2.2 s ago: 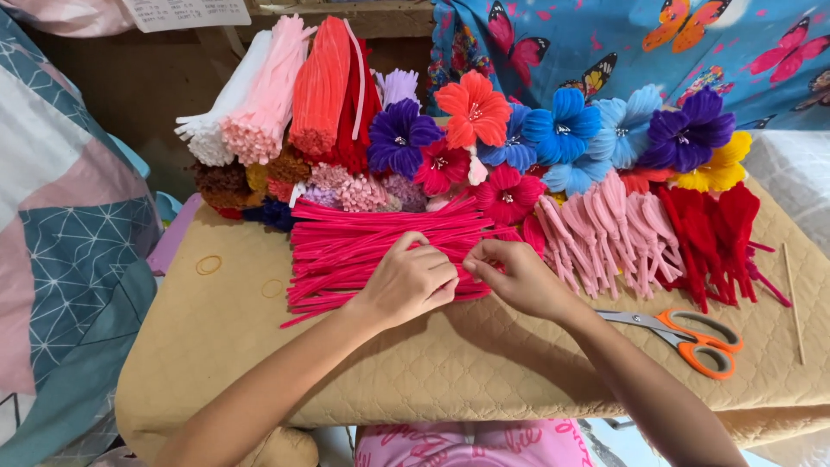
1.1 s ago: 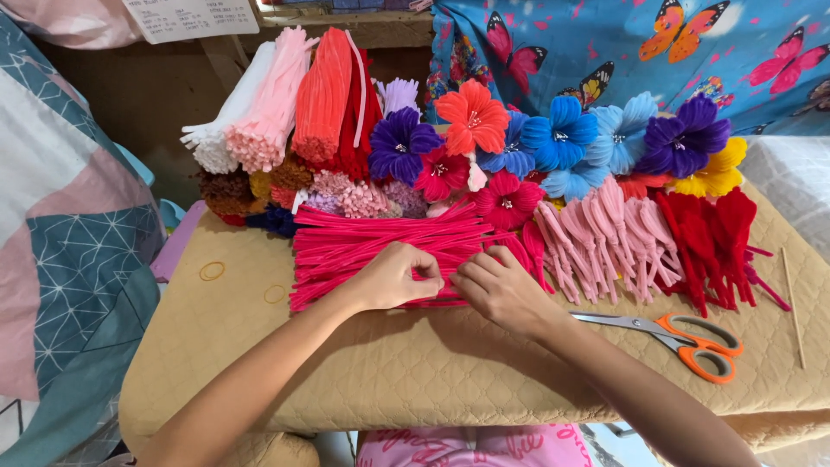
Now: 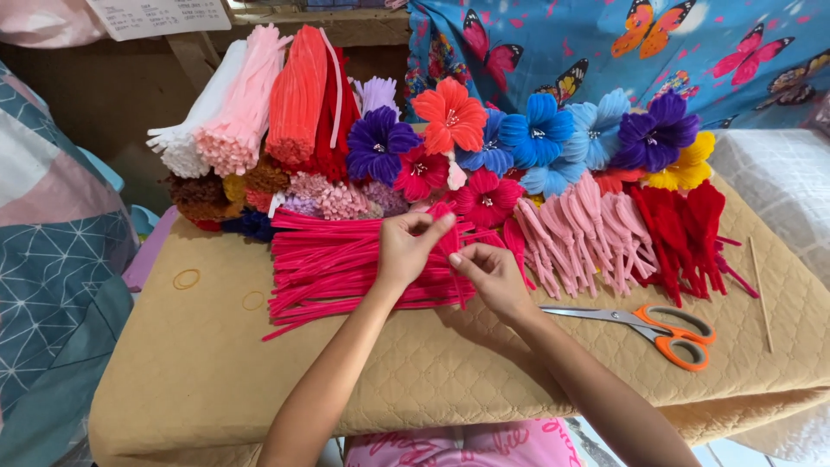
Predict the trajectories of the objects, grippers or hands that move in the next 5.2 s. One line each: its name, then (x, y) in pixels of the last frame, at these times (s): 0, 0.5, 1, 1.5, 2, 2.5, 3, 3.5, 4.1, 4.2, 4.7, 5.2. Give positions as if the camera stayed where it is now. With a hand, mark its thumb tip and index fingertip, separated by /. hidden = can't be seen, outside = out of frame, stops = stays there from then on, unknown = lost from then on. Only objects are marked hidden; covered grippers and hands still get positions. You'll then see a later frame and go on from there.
magenta pipe cleaner petal: (446, 237) (511, 231) hidden hidden hidden hidden hidden hidden hidden hidden hidden hidden
magenta pipe cleaner: hidden hidden hidden hidden hidden (417, 193) (371, 212) (410, 183) (428, 265) (427, 259) (422, 249) (379, 225)
left hand: (455, 218)/(446, 231) (387, 196)/(397, 195) (332, 185)/(339, 175) (324, 189)/(332, 179) (343, 193)/(330, 177) (355, 195)/(367, 178) (308, 191)/(320, 176) (318, 188)/(328, 173) (409, 215)/(418, 205) (413, 216)/(419, 209) (419, 219)/(428, 216) (347, 205)/(357, 199)
right hand: (451, 254)/(450, 258) (517, 238)/(515, 241) (455, 235)/(450, 227) (419, 225)/(418, 222) (402, 279)/(402, 274) (432, 219)/(430, 216) (428, 234)/(424, 226) (491, 178)/(492, 182) (442, 212)/(442, 201) (434, 223)/(432, 213) (424, 231)/(418, 221) (405, 252)/(412, 225)

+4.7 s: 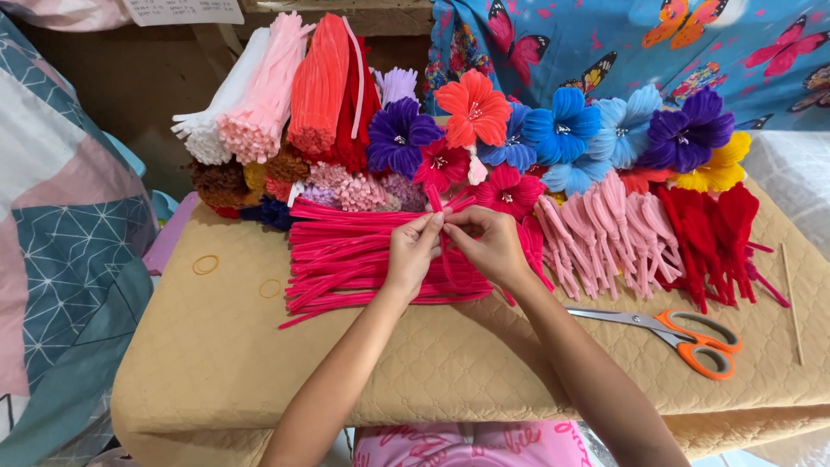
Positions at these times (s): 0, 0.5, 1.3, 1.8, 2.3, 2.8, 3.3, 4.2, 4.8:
magenta pipe cleaner: (445, 246) (402, 220) (386, 219) (422, 245) (442, 254) (444, 234) (451, 238) (443, 237) (439, 235)
left hand: (443, 215)/(452, 212) (370, 198)/(380, 193) (349, 199)/(359, 189) (423, 199)/(424, 206) (449, 216)/(453, 225) (428, 208)/(445, 192) (450, 217)/(455, 202) (427, 208)/(425, 196) (421, 210)/(418, 201)
right hand: (448, 227)/(442, 218) (427, 249)/(436, 222) (422, 242)/(419, 238) (447, 249)/(431, 242) (446, 270)/(438, 260) (448, 263)/(447, 260) (451, 258)/(455, 268) (450, 254)/(443, 239) (448, 255)/(444, 251)

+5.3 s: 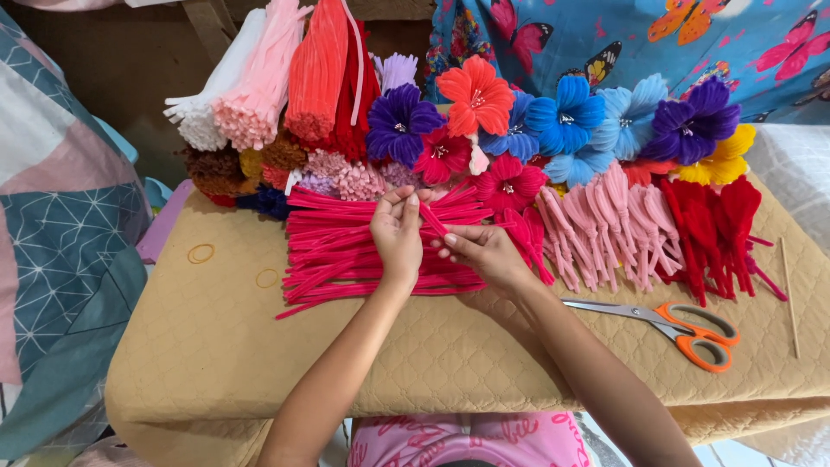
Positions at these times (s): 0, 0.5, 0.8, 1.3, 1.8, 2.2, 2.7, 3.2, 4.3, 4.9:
magenta pipe cleaner: (433, 222) (436, 224) (437, 224) (435, 225) (440, 213) (389, 184) (371, 186) (358, 213) (361, 196) (432, 215)
magenta pipe cleaner: hidden hidden hidden hidden hidden hidden hidden (452, 195) (456, 179) (463, 258)
left hand: (414, 197)/(412, 189) (422, 197)/(424, 190) (421, 197)/(423, 192) (416, 197)/(414, 190) (424, 211)/(439, 179) (395, 191)/(402, 168) (385, 179)/(395, 182) (372, 195)/(382, 193) (361, 172)/(371, 158) (455, 211)/(455, 206)
right hand: (445, 239)/(439, 230) (447, 246)/(440, 236) (444, 246)/(441, 243) (439, 245)/(439, 248) (453, 236)/(452, 237) (433, 264)/(430, 255) (429, 284)/(427, 279) (487, 208)/(480, 200) (538, 183)/(544, 195) (471, 219)/(474, 204)

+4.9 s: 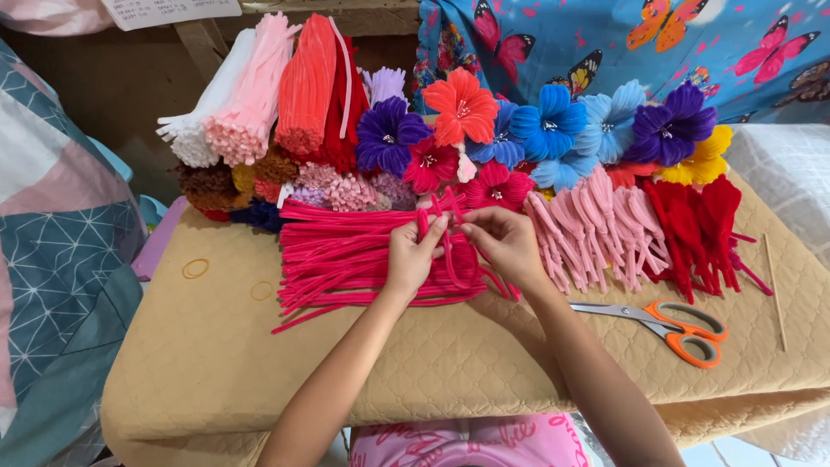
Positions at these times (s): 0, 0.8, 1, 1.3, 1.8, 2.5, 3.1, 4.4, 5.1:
magenta pipe cleaner: (423, 224) (409, 222) (376, 217) (365, 220) (363, 220) (411, 216) (396, 213) (435, 239) (436, 237)
magenta pipe cleaner: (454, 266) (441, 252) (413, 219) (406, 216) (405, 217) (468, 201) (446, 227) (520, 307) (526, 311)
left hand: (445, 220)/(445, 215) (432, 209)/(437, 207) (392, 203)/(398, 194) (377, 200)/(382, 190) (371, 198)/(376, 188) (435, 212)/(438, 202) (422, 203)/(426, 205) (438, 218)/(444, 221) (444, 225)/(450, 219)
right hand: (460, 227)/(462, 213) (451, 237)/(449, 217) (435, 253)/(445, 225) (439, 244)/(444, 225) (442, 242)/(440, 237) (459, 229)/(460, 227) (458, 236)/(460, 222) (479, 247)/(473, 255) (478, 253)/(474, 263)

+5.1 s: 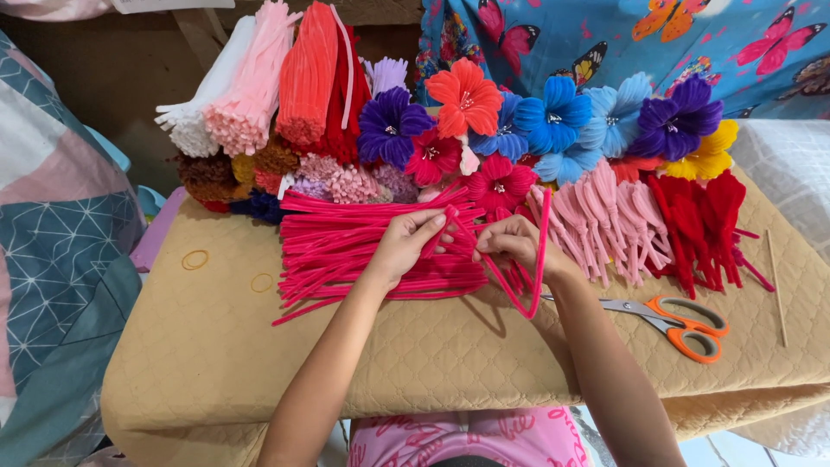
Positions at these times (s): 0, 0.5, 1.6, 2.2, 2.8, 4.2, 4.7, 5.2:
magenta pipe cleaner: (438, 230) (459, 224) hidden hidden hidden hidden hidden hidden
magenta pipe cleaner: (529, 305) (513, 292) (435, 245) (435, 259) (453, 248) (451, 241) (454, 232) (492, 256)
left hand: (447, 218)/(453, 212) (456, 232)/(462, 226) (434, 245)/(437, 253) (426, 259)/(421, 270) (444, 255)/(445, 256) (443, 244)/(440, 252) (436, 227)/(438, 239) (448, 258)/(443, 268)
right hand: (481, 246)/(477, 257) (473, 241)/(469, 250) (444, 258)/(440, 233) (442, 263)/(435, 250) (456, 250)/(451, 248) (455, 245)/(460, 230) (452, 241)/(452, 235) (461, 256)/(455, 250)

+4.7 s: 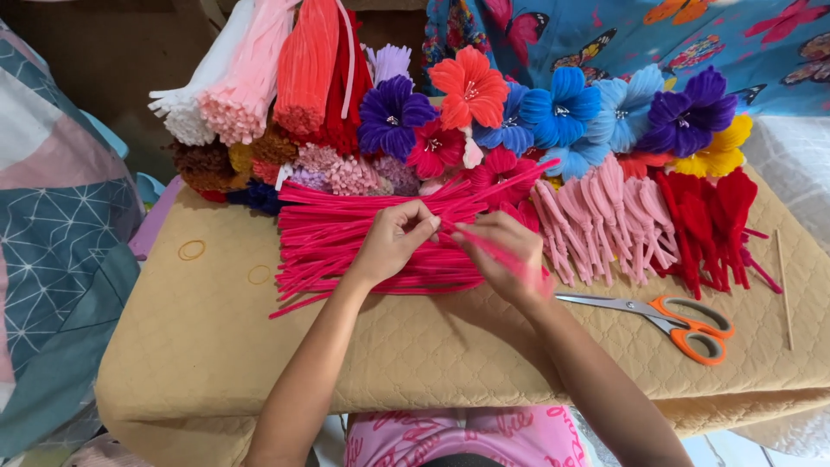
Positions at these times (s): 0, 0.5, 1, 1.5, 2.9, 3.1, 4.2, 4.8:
magenta pipe cleaner: (456, 226) (496, 251) (497, 263) (478, 235) (433, 188) (444, 193) (430, 188) (438, 223)
left hand: (438, 221)/(440, 233) (450, 253)/(445, 263) (470, 244)/(460, 253) (465, 246)/(465, 255) (434, 200)/(432, 201) (445, 211)/(439, 209) (439, 200)/(434, 193) (463, 240)/(434, 187)
right hand: (455, 235)/(454, 229) (463, 251)/(457, 245) (480, 241)/(488, 252) (471, 242)/(478, 240) (465, 239)/(462, 245) (490, 223)/(492, 225) (410, 266)/(411, 265) (467, 239)/(466, 224)

